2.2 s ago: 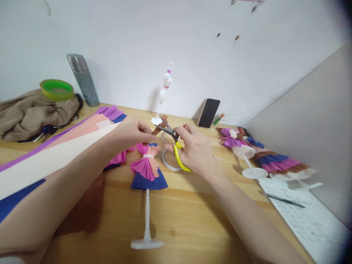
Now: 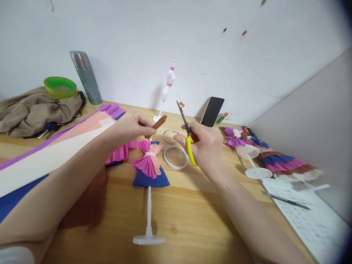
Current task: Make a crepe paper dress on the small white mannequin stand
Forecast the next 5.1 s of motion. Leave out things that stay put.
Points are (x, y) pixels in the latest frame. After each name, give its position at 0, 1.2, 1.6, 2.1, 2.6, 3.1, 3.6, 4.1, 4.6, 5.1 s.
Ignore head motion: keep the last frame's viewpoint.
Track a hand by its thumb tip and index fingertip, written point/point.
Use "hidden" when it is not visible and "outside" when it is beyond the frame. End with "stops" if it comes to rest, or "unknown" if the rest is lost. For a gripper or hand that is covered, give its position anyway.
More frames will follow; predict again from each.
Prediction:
scissors with yellow and red handles: (189, 136) (181, 140) (180, 142) (182, 140) (201, 133) (201, 132) (199, 133) (195, 135) (191, 131) (184, 137)
small pleated brown crepe paper piece: (159, 123) (156, 122) (158, 124) (159, 124) (184, 134) (184, 135) (180, 143) (183, 143) (169, 129) (162, 123)
left hand: (155, 134)/(150, 137) (157, 136)/(152, 135) (157, 135)/(155, 134) (158, 134)/(154, 136) (172, 137)/(168, 147) (169, 139)/(167, 150) (179, 139)/(163, 152) (183, 158)/(168, 162) (176, 137)/(165, 147) (170, 126)/(164, 138)
right hand: (174, 131)/(182, 135) (165, 144)/(169, 143) (163, 144)/(171, 148) (164, 142)/(172, 144) (174, 143)/(184, 129) (174, 142)/(181, 126) (177, 149)/(176, 127) (176, 155)/(170, 128) (174, 135)/(174, 123) (173, 138)/(168, 137)

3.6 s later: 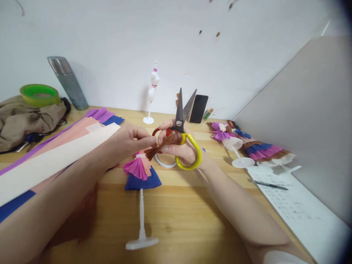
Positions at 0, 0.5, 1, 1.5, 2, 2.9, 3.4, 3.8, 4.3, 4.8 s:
scissors with yellow and red handles: (180, 132) (177, 135) (174, 130) (168, 137) (169, 138) (168, 139) (182, 154) (191, 191) (198, 179) (192, 194)
small pleated brown crepe paper piece: (164, 144) (167, 144) (153, 131) (145, 126) (147, 128) (148, 128) (150, 124) (153, 131) (166, 163) (173, 180)
left hand: (163, 139)/(149, 154) (167, 158)/(154, 163) (161, 137)/(151, 149) (152, 128)/(149, 140) (152, 131)/(152, 141) (151, 133)/(152, 144) (148, 133)/(140, 140) (155, 136)/(145, 144) (163, 177)/(149, 183) (168, 192)/(155, 190)
right hand: (161, 150)/(160, 129) (160, 155)/(154, 130) (159, 136)/(159, 124) (157, 139)/(154, 138) (154, 142)/(159, 129) (153, 143)/(159, 134) (176, 156)/(181, 158) (190, 192)/(186, 186) (191, 188)/(181, 170) (183, 209)/(174, 176)

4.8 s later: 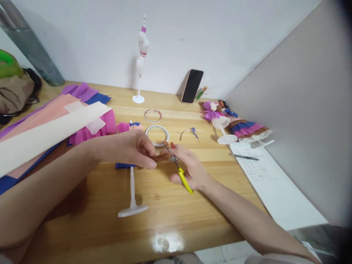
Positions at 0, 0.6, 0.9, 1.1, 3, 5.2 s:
small pleated brown crepe paper piece: (161, 157) (159, 161) (158, 162) (158, 162) (150, 136) (144, 130)
left hand: (156, 169)/(144, 168) (155, 170)/(139, 167) (154, 171)/(137, 168) (153, 171)/(139, 171) (142, 142)/(127, 147) unknown
right hand: (170, 182)/(162, 153) (169, 184)/(164, 157) (170, 185)/(164, 160) (169, 185)/(165, 161) (142, 141)/(140, 132) (152, 132)/(154, 131)

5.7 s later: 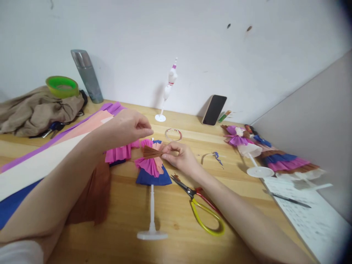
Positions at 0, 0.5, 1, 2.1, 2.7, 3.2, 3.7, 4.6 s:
bright pink crepe paper sheet: (119, 153) (119, 153) (119, 153) (119, 153) (119, 153) (119, 153) (119, 153) (111, 150)
stack of cream, peach and blue crepe paper sheets: (59, 149) (59, 149) (37, 162) (45, 146) (46, 142) (27, 142) (41, 129) (48, 167)
purple crepe paper piece: hidden hidden hidden hidden (2, 197) (2, 197) outside outside
left hand: (150, 131)/(145, 136) (130, 124)/(127, 128) (114, 146)/(103, 151) (93, 147)/(98, 141) (71, 131)/(78, 132) (75, 120)/(83, 123) (77, 117)/(87, 121) (95, 150)/(92, 145)
right hand: (163, 155)/(165, 156) (164, 152)/(163, 152) (171, 149)/(168, 151) (152, 158)/(147, 159) (153, 162)/(148, 163) (131, 179)/(120, 182) (22, 223)/(20, 218) (115, 165)/(109, 150)

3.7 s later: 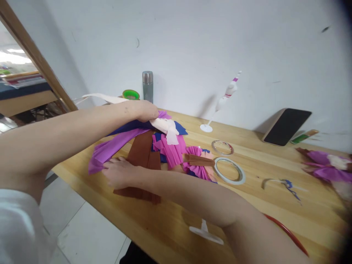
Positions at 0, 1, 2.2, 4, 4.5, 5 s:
bright pink crepe paper sheet: (172, 151) (162, 148) (152, 168) (143, 154) (163, 136) (194, 108)
stack of cream, peach and blue crepe paper sheets: (129, 123) (125, 149) (123, 150) (153, 134) stops
purple crepe paper piece: (105, 158) (130, 185) stops
left hand: (146, 117)/(149, 121) (151, 145)/(148, 141) (142, 130)/(144, 129) (153, 142)/(145, 146) unknown
right hand: (108, 182)/(106, 178) (166, 161)/(160, 147) (154, 179)/(149, 170) (182, 213)/(165, 194) (211, 189)/(195, 179) (231, 140)/(220, 126)

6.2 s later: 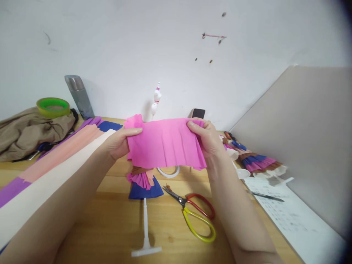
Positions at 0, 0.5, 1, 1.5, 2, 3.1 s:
bright pink crepe paper sheet: (165, 143) (160, 147) (155, 147) (155, 144) stops
left hand: (144, 130)/(150, 127) (149, 135)/(153, 130) (148, 127)/(153, 131) (145, 128)/(148, 128) (147, 130)/(145, 131) (153, 139)/(155, 136)
right hand: (185, 123)/(187, 122) (173, 129)/(174, 130) (171, 129)/(174, 129) (174, 127)/(179, 127) (176, 126)/(179, 128) (168, 134)/(165, 135)

